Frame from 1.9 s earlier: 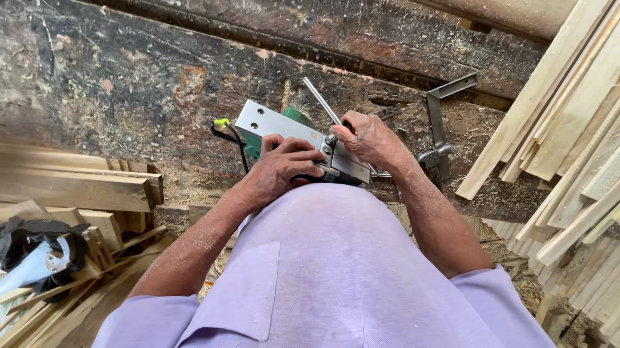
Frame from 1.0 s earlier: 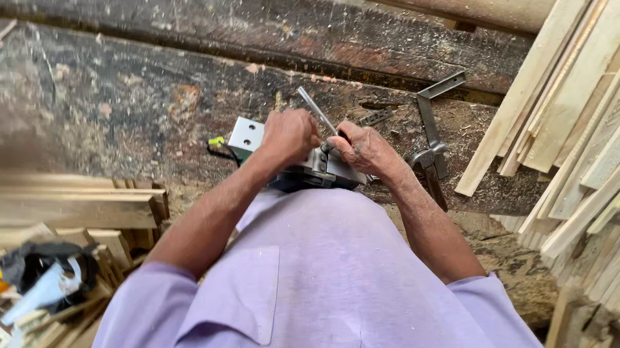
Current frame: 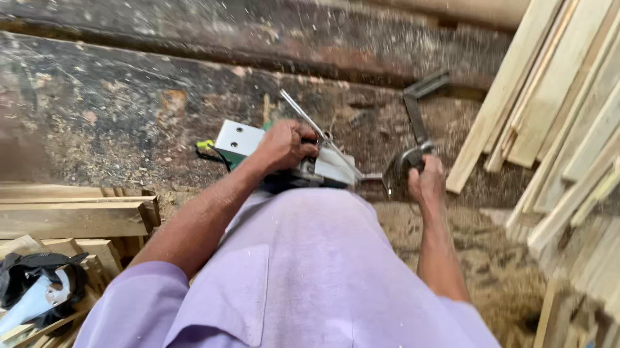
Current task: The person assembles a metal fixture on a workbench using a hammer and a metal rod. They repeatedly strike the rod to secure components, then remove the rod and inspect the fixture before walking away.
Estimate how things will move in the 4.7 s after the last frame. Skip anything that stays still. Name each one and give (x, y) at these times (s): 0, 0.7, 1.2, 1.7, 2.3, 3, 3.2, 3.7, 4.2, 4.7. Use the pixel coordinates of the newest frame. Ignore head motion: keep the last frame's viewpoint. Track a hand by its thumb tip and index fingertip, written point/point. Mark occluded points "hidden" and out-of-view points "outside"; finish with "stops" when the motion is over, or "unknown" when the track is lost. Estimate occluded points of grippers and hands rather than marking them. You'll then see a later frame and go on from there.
T-handle socket wrench with sliding rod: (325, 138) (323, 137) (324, 135) (322, 133) (323, 131) (305, 119) (305, 119) (303, 126) (296, 126) (299, 124)
claw hammer with dark handle: (415, 164) (374, 109) (382, 99) (391, 92) (426, 154) (392, 163) (392, 163) (392, 163) (392, 163) (421, 155)
left hand: (321, 153)/(320, 138) (324, 152)/(323, 139) (321, 149)/(322, 137) (318, 147)/(318, 136) (285, 141)/(275, 123) (272, 146)/(258, 138) (274, 150)/(263, 141) (309, 175)/(305, 151) (295, 134)/(289, 136) (293, 130)/(298, 124)
right hand: (412, 163)/(421, 150) (369, 115)/(369, 126) (379, 105)/(377, 116) (380, 94)/(372, 102) (423, 146)/(436, 144) (304, 121)/(317, 128) (302, 122)/(318, 128) (318, 131)/(324, 130) (398, 111)/(395, 117) (423, 170)/(434, 166)

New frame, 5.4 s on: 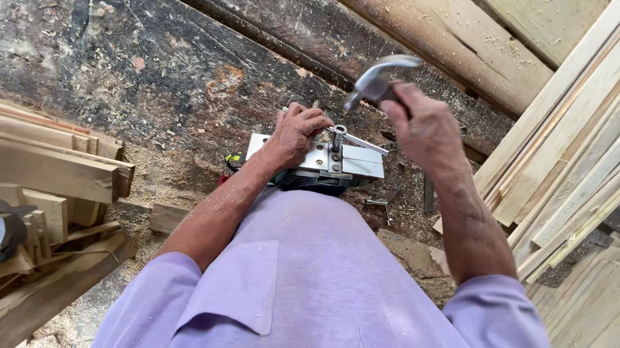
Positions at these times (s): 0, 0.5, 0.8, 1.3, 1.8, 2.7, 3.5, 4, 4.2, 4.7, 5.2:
green electric planer with silver sole: (314, 162) (316, 160) (315, 161) (319, 160) (318, 160) (318, 166) (310, 167) (298, 165) (293, 162) (302, 151) (297, 148)
T-handle socket wrench with sliding rod: (339, 132) (343, 133) (345, 134) (353, 136) (353, 136) (356, 143) (349, 148) (329, 154) (335, 144) (314, 126) (341, 135)
claw hammer with dark handle: (384, 85) (374, 102) (406, 82) (431, 187) (413, 207) stops
left hand: (325, 131)/(336, 126) (323, 126)/(341, 124) (327, 131)/(344, 125) (334, 123)/(347, 113) (335, 120)/(340, 118) (339, 152)/(336, 120) (327, 160)/(331, 132) (314, 166)/(303, 157) (321, 177)/(313, 168) (328, 202)/(320, 169) (326, 194)/(325, 169)
right hand: (384, 109)/(385, 102) (381, 111)/(383, 97) (404, 100)/(401, 92) (429, 187)/(420, 191) (414, 155)/(419, 148) (351, 145)/(366, 151) (339, 152)/(353, 155) (326, 166)/(340, 154) (365, 127)/(364, 154) (332, 137)/(320, 134) (340, 136)/(336, 132)

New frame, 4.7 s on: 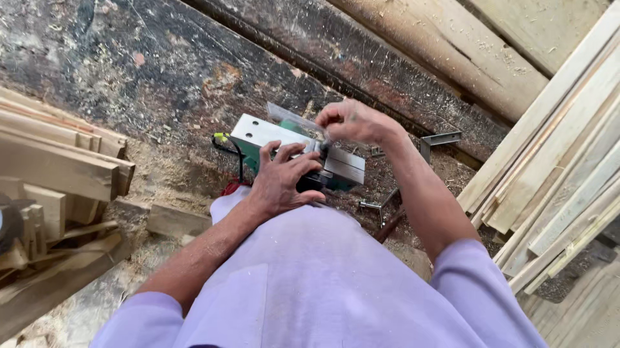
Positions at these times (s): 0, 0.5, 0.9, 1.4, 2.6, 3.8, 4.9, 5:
green electric planer with silver sole: (296, 152) (293, 149) (290, 142) (284, 141) (291, 137) (293, 134) (304, 145) (302, 149)
T-handle socket wrench with sliding rod: (308, 126) (336, 137) (329, 132) (316, 129) (345, 137) (376, 96) (393, 168) (386, 161)
left hand: (321, 203)/(314, 169) (320, 195)/(319, 169) (322, 182)/(311, 165) (316, 182)/(303, 167) (322, 182)/(317, 168) (329, 170)/(317, 155) (322, 193)/(321, 170) (313, 197)/(315, 172)
right hand: (326, 138)/(315, 135) (335, 138)/(332, 135) (325, 139)/(317, 130) (320, 113)/(321, 130) (403, 195)/(424, 201) (387, 145)/(395, 138) (385, 181)/(381, 179) (384, 166)/(377, 170)

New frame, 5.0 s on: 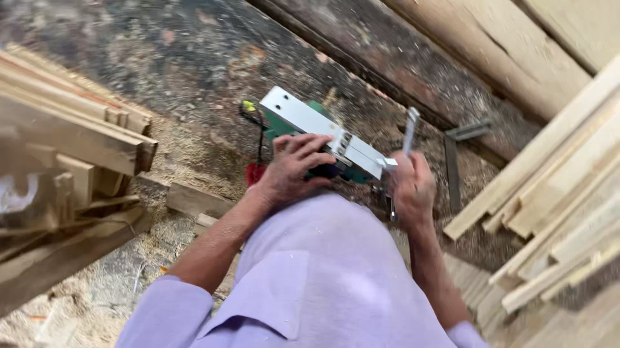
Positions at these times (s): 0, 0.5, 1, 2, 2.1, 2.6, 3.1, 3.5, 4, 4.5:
green electric planer with silver sole: (320, 137) (318, 141) (317, 143) (313, 150) (316, 148) (311, 144) (323, 139) stops
T-handle socket wrench with sliding rod: (405, 155) (356, 140) (353, 143) (330, 165) (331, 166) (359, 149) (360, 144) (350, 135) (357, 147) (335, 129)
left hand: (327, 186)/(331, 161) (327, 190)/(336, 170) (326, 190)/(334, 174) (320, 174)/(299, 148) (321, 178)/(310, 152) (339, 207)/(353, 189) (326, 173)/(322, 141) (330, 185)/(334, 156) (331, 186)/(332, 169) (331, 186)/(333, 170)
right hand: (402, 160)/(395, 164) (355, 145)/(365, 156) (353, 152)/(365, 162) (343, 169)/(347, 167) (342, 172)/(347, 165) (348, 148)/(358, 166) (398, 170)/(382, 177) (349, 147)/(351, 141) (379, 138)/(361, 123) (345, 141)/(349, 142)

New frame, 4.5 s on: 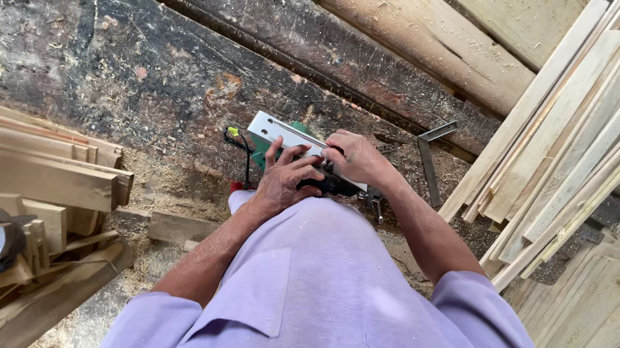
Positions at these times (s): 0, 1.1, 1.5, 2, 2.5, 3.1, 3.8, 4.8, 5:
green electric planer with silver sole: (305, 153) (296, 155) (289, 152) (333, 163) (286, 155) (272, 151) (278, 153) (302, 160) (302, 160)
T-handle socket wrench with sliding rod: (318, 143) (421, 189) (417, 201) (427, 186) stops
claw hammer with dark handle: (374, 195) (374, 195) (374, 195) (394, 189) (394, 190) (435, 203) (417, 200) stops
Y-shaped three-way socket wrench: (378, 205) (378, 205) (378, 205) (378, 205) (378, 205) (378, 205) (382, 197) (368, 137) (367, 130)
left hand: (320, 197)/(320, 181) (305, 200)/(306, 183) (294, 196)/(296, 178) outside/(489, 347) (298, 150)/(303, 149) (296, 152)/(294, 150) (307, 148)/(307, 143) (341, 127)/(352, 115) (340, 143)/(345, 132)
right hand: (327, 153)/(331, 152) (418, 181)/(411, 181) (409, 153)/(406, 152) (387, 165)/(393, 169) (368, 191)/(378, 185) (405, 193)/(414, 199) (368, 192)/(364, 190) (366, 145)/(359, 136) (357, 142)/(355, 136)

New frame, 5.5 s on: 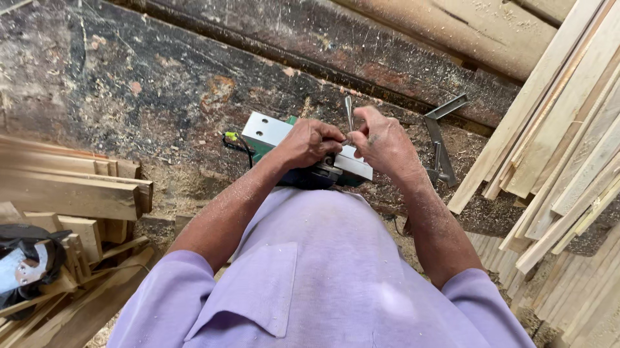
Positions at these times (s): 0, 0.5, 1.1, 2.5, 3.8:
left hand: (342, 147)/(345, 140) (340, 150)/(344, 144) (324, 147)/(333, 146) (341, 151)/(340, 143) (343, 136)/(337, 134)
right hand: (356, 132)/(357, 116) (347, 133)/(347, 135) (353, 133)/(355, 143) (339, 148)/(337, 140) (348, 135)/(352, 142)

